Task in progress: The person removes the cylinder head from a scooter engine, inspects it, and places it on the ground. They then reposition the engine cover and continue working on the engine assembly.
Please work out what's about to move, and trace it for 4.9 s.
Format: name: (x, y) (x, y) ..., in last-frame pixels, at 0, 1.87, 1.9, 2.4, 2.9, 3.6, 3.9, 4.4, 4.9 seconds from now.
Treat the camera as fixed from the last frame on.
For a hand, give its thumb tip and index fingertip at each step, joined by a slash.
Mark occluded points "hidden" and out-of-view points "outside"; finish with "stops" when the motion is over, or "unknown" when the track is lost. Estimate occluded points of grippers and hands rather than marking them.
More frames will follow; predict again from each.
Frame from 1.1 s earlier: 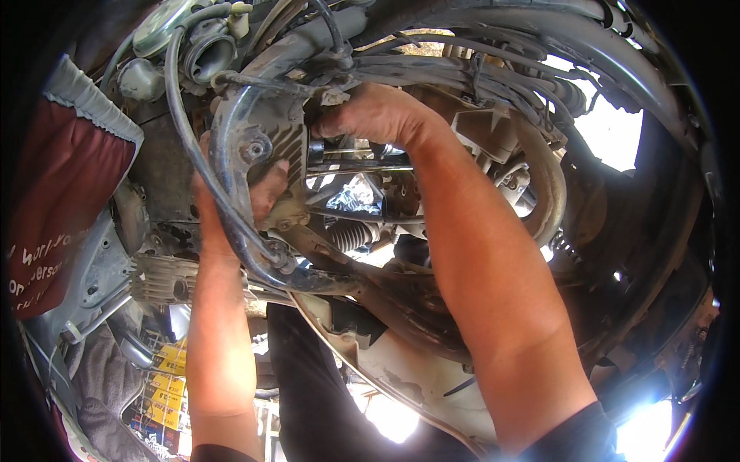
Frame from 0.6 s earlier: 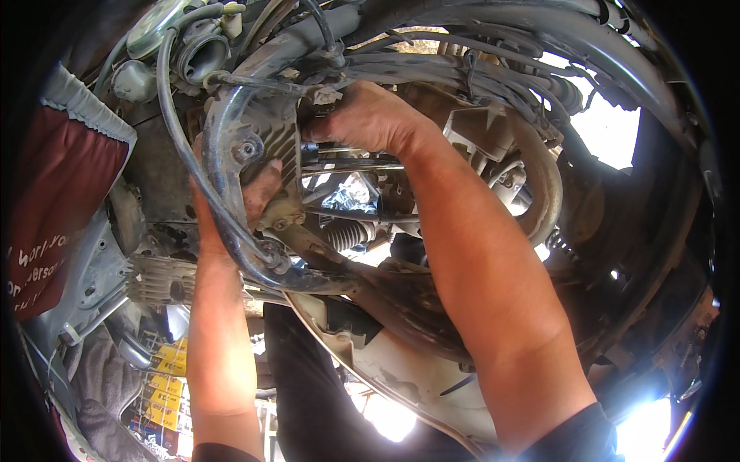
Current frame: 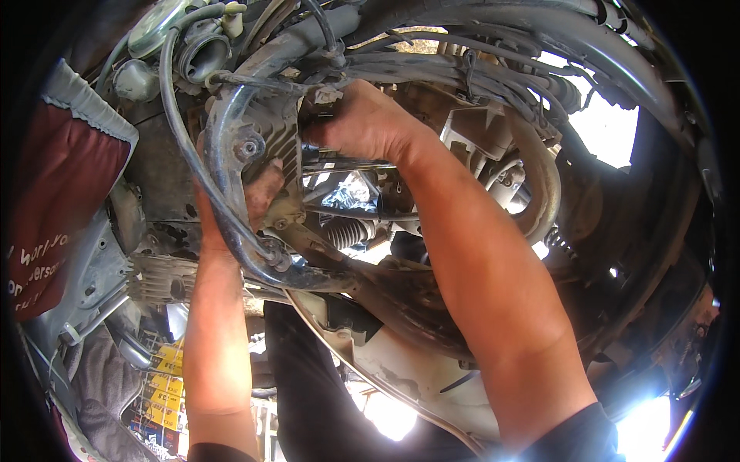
finned metal engine cylinder: (267, 156) (262, 162) (263, 161) (262, 162) (259, 164) (249, 171) (248, 171) (248, 170) (225, 176)
left hand: (269, 161)/(242, 126) (267, 161)/(234, 114) (267, 162)/(234, 112) (271, 161)/(232, 110) (249, 154)/(225, 114) (245, 159)/(224, 137) (250, 163)/(225, 137) (244, 157)/(227, 133) (215, 171)/(200, 141)
right hand: (307, 132)/(303, 118) (313, 130)/(309, 124) (313, 131)/(310, 125) (309, 137)/(304, 128) (302, 141)/(295, 130) (309, 144)/(310, 134) (314, 112)/(316, 117) (294, 114)/(308, 112) (294, 111)/(315, 108)

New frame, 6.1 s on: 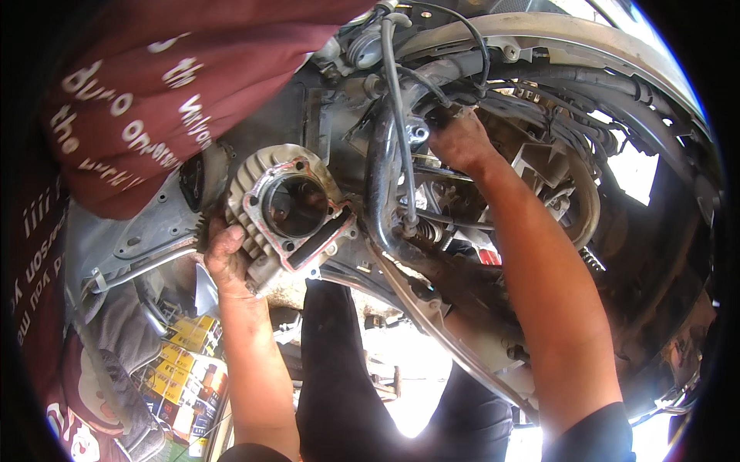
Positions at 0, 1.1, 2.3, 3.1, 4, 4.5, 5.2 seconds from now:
finned metal engine cylinder: (289, 214) (281, 285) (430, 460) hidden outside stops
left hand: (232, 231)/(241, 186) (221, 298)/(248, 230) outside/(444, 448) unknown
right hand: (418, 128)/(419, 123) (453, 203)/(469, 171) outside/(463, 433) unknown

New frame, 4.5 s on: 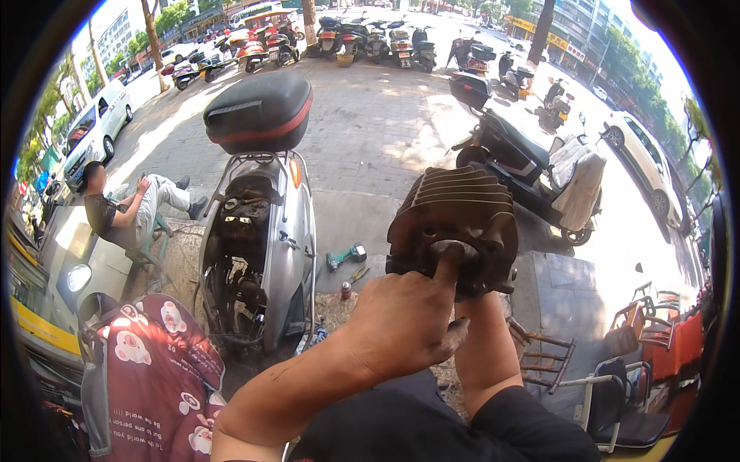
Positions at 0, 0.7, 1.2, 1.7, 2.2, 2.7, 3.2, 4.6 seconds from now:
finned metal engine cylinder: (453, 234) (460, 231) (447, 231) (415, 236) (388, 244) (373, 247) (370, 251) (321, 324)
left hand: (454, 326)/(443, 254) (492, 339)/(476, 267) (477, 322)/(462, 247) (422, 277)/(421, 250) (378, 273)/(399, 261) (376, 270)/(365, 257) (364, 266)/(360, 251) (319, 336)/(322, 333)
right hand: (522, 224)/(451, 177) (512, 234)/(447, 182) (487, 230)/(429, 183) (451, 233)/(408, 195) (414, 260)/(384, 198) (403, 265)/(364, 205) (398, 264)/(363, 210) (347, 331)/(318, 288)

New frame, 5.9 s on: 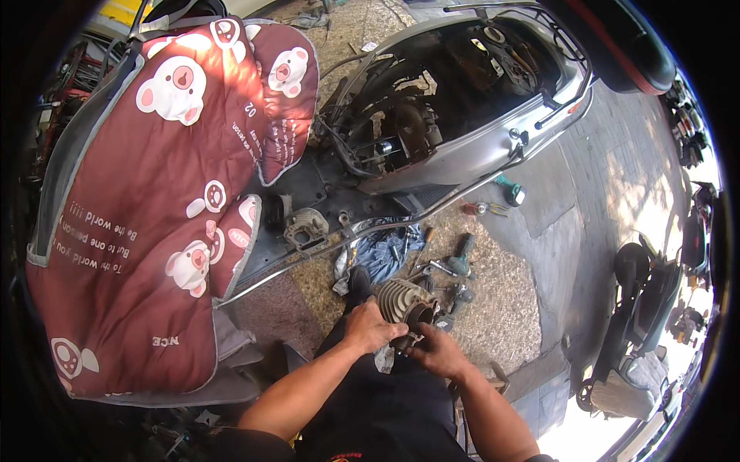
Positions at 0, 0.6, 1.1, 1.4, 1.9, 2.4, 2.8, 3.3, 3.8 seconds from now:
finned metal engine cylinder: (405, 307) (379, 302) (373, 299) (369, 289) (371, 281) (376, 267) (380, 261) stops
left hand: (403, 328)/(382, 311) (380, 321)/(362, 307) (374, 318)/(355, 308) (372, 306)/(353, 301) (374, 296)/(355, 291) (375, 278)/(364, 276) (379, 270)/(367, 269) (379, 263)/(365, 265) (388, 262)/(372, 260)
right hand: (409, 351)/(412, 327) (381, 341)/(387, 326) (377, 334)/(381, 320) (385, 336)/(388, 330) (388, 338)/(387, 336) (386, 322)/(384, 320) (393, 314)/(390, 310) stops

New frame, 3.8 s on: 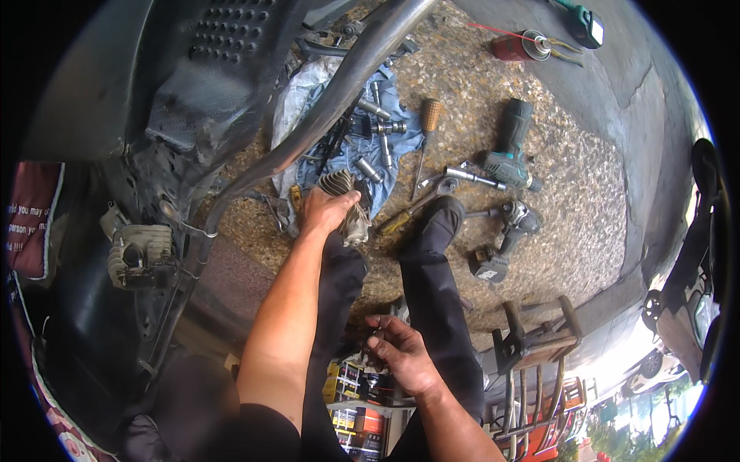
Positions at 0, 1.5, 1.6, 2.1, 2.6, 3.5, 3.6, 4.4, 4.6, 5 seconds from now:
left hand: (358, 196)/(332, 197) (269, 326)/(261, 310) (255, 340)/(248, 320) outside/(207, 438) (267, 455)/(259, 438) (223, 411)/(228, 406) (220, 414)/(224, 408) (196, 420)/(202, 418) (211, 413)/(219, 410) (210, 413)/(217, 412)
right hand: (369, 340)/(366, 322) (455, 408)/(458, 382) (475, 427)/(473, 401) outside/(475, 445) outside (312, 442)/(328, 437) (312, 435)/(330, 432) (138, 366)/(140, 360) (150, 374)/(152, 368) (151, 375)/(153, 371)

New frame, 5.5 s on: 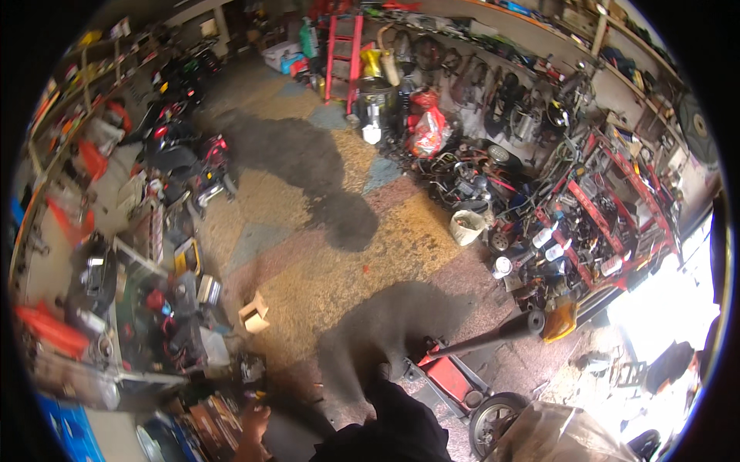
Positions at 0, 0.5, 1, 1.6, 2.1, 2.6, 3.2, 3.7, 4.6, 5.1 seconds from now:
left hand: (268, 407)/(264, 406) (257, 326)/(254, 328) (343, 237)/(339, 237) (379, 282)/(375, 277) (406, 329)/(406, 325) outside outside outside outside outside
right hand: (451, 435)/(453, 440) (437, 413)/(434, 420) (350, 456)/(350, 456) outside (293, 451)/(292, 448) outside outside outside outside outside

